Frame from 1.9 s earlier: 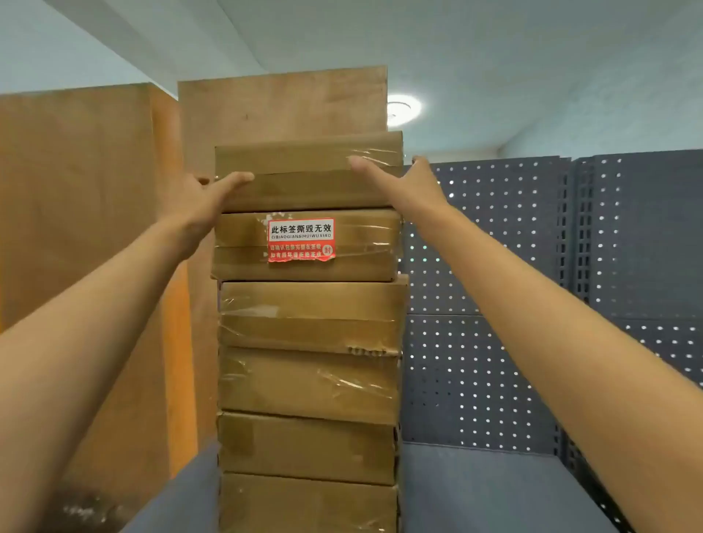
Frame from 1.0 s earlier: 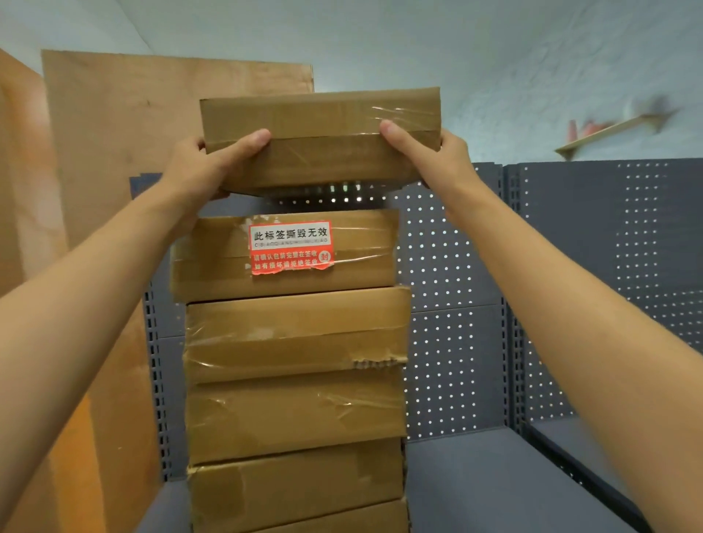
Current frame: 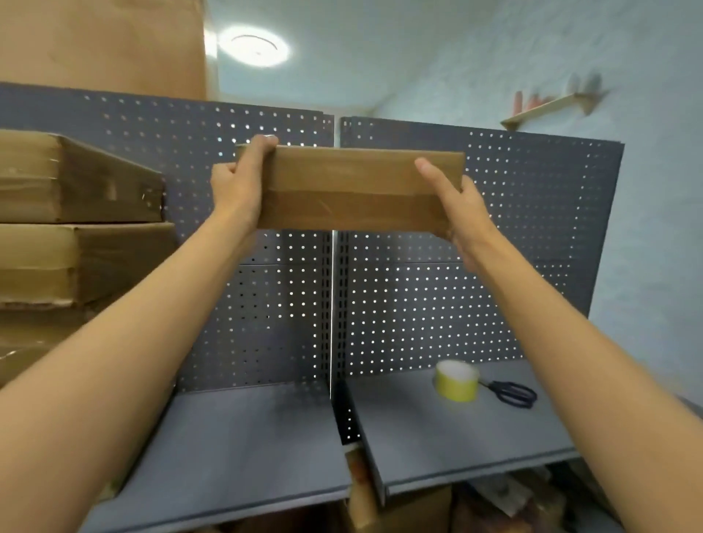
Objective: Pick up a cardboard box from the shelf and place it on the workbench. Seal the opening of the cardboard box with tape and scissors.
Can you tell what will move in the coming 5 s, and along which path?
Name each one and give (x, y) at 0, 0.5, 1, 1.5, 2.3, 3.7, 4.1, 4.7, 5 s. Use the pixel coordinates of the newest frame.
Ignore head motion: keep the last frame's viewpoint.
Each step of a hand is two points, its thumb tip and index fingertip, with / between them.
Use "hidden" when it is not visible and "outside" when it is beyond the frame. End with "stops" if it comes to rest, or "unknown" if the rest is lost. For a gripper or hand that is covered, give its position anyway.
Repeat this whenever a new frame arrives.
cardboard box with white shipping label: (351, 190) (370, 336) (384, 399) (401, 392) (375, 316) (363, 313) (378, 311) (388, 379) (386, 392)
left hand: (267, 135)/(252, 159) (307, 329)/(290, 330) (320, 412)/(309, 406) (376, 394)/(322, 358) (390, 343)/(324, 331) (345, 364)/(337, 356) (409, 358)/(359, 360) (334, 391)/(309, 385) (318, 403)/(304, 399)
right hand: (413, 163)/(422, 169) (438, 323)/(433, 330) (441, 403)/(442, 391) (459, 367)/(443, 365) (444, 341)/(446, 339) (478, 332)/(449, 332) (416, 361)/(418, 337) (442, 384)/(425, 375) (439, 387)/(427, 385)

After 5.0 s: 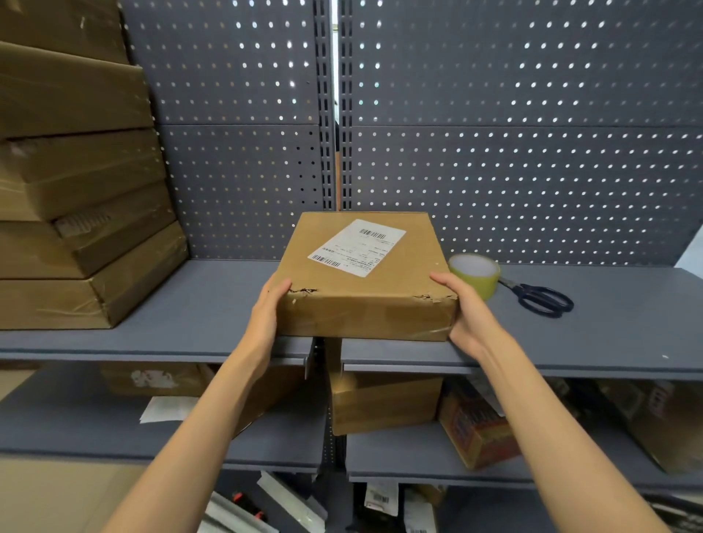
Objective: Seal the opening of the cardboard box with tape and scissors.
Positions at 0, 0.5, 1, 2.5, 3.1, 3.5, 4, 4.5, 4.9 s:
left hand: (285, 276)/(281, 272) (288, 274)/(281, 262) (291, 294)/(302, 269) (290, 296)/(289, 272) (289, 291)/(288, 299) (294, 292)/(287, 290) (314, 279)/(301, 274) (434, 281)/(416, 282) (515, 284)/(495, 285)
right hand: (427, 276)/(415, 273) (431, 268)/(425, 268) (300, 300)/(301, 275) (290, 284)/(300, 274) (299, 289)/(300, 274) (304, 289)/(304, 276) (373, 275)/(378, 274) (525, 291)/(533, 293) (581, 290)/(584, 289)

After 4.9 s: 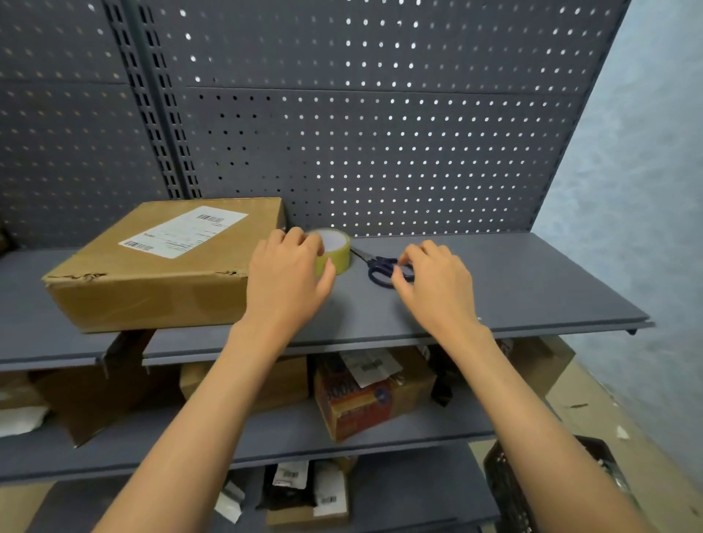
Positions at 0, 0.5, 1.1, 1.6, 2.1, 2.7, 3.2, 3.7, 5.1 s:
roll of yellowish clear tape: (331, 252) (330, 247) (324, 248) (311, 204) (172, 194) (30, 230) (9, 230) (16, 296) (42, 325)
scissors with dark blue handles: (380, 267) (380, 263) (378, 263) (380, 249) (293, 227) (162, 239) (137, 246) (159, 254) (159, 254)
left hand: (326, 259)/(310, 261) (349, 257)/(334, 239) (348, 256)/(339, 246) (337, 221)/(329, 213) (199, 212)/(184, 207) (32, 243)/(5, 245) outside outside (2, 331)/(2, 316)
right hand: (398, 260)/(406, 259) (387, 263)/(395, 258) (387, 268)/(395, 267) (389, 255)/(397, 256) (306, 234)/(318, 236) (190, 241)/(207, 253) (149, 235)/(180, 252) outside (3, 281)/outside

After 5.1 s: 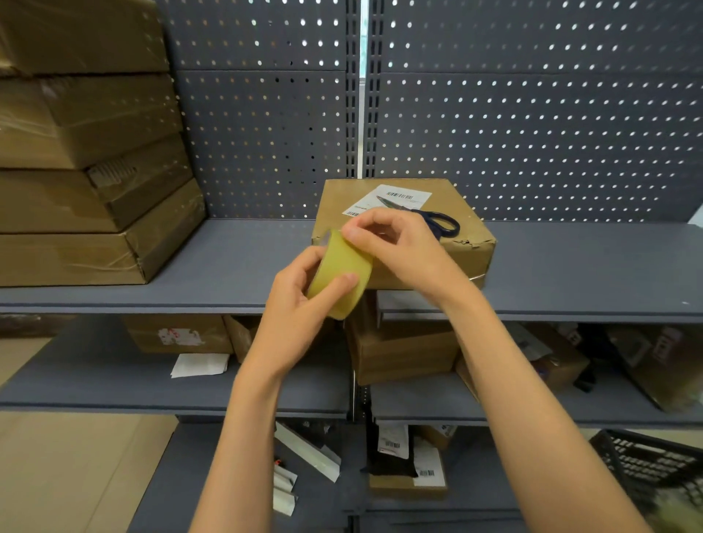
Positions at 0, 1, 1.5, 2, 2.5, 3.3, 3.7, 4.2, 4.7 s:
roll of yellowish clear tape: (339, 275) (346, 297) (336, 308) (339, 299) (336, 295) (335, 293) (334, 290) (331, 301) (327, 323)
left hand: (357, 273)/(357, 261) (358, 280)/(355, 276) (346, 278)/(345, 278) (351, 269)/(357, 269) (342, 255)/(351, 258) (340, 252)/(350, 258) (339, 253)/(349, 259) (336, 266)/(346, 276) (332, 287)/(303, 281)
right hand: (343, 234)/(338, 232) (344, 220)/(339, 217) (340, 223)/(338, 222) (323, 188)/(323, 191) (319, 202)/(320, 204) (321, 213)/(321, 198) (316, 220)/(317, 238) (320, 229)/(311, 215) (320, 227)/(312, 211)

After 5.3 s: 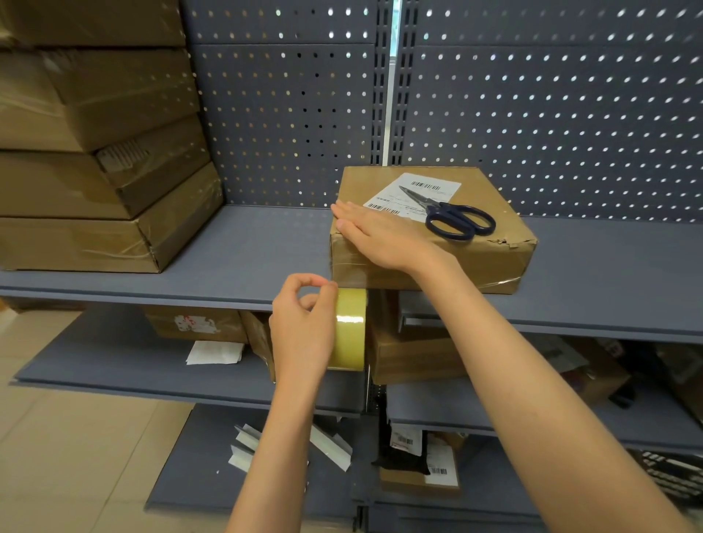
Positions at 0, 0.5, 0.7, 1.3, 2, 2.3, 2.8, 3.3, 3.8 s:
scissors with dark blue handles: (447, 215) (447, 215) (447, 215) (436, 214) (416, 257) (443, 288) (417, 296) (409, 288) (414, 294)
right hand: (340, 219)/(332, 202) (342, 208)/(332, 205) (393, 170)/(382, 171) (453, 211)/(463, 213) (396, 276)/(437, 247) (427, 307)/(465, 287) (410, 312)/(433, 297) (404, 303)/(425, 297) (409, 309)/(425, 303)

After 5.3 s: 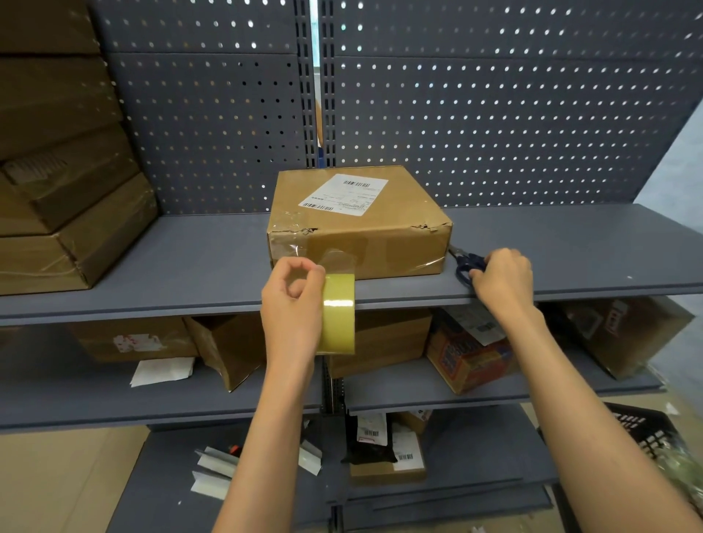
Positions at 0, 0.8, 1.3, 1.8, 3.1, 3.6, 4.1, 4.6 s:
roll of yellowish clear tape: (335, 313) (344, 318) (345, 317) (351, 297) (322, 320) (326, 304) (324, 295) (320, 292)
left hand: (316, 262)/(320, 269) (333, 265)/(333, 274) (332, 265)/(335, 273) (363, 286)/(363, 283) (326, 276)/(343, 288) (323, 257)/(344, 263) (321, 249)/(340, 253) (320, 255)/(336, 255)
right hand: (475, 269)/(486, 271) (345, 249)/(331, 241) (340, 255)/(334, 256) (346, 234)/(343, 246) (311, 191)/(307, 203) (303, 174)/(301, 185) (301, 199)/(303, 207) (306, 187)/(311, 210)

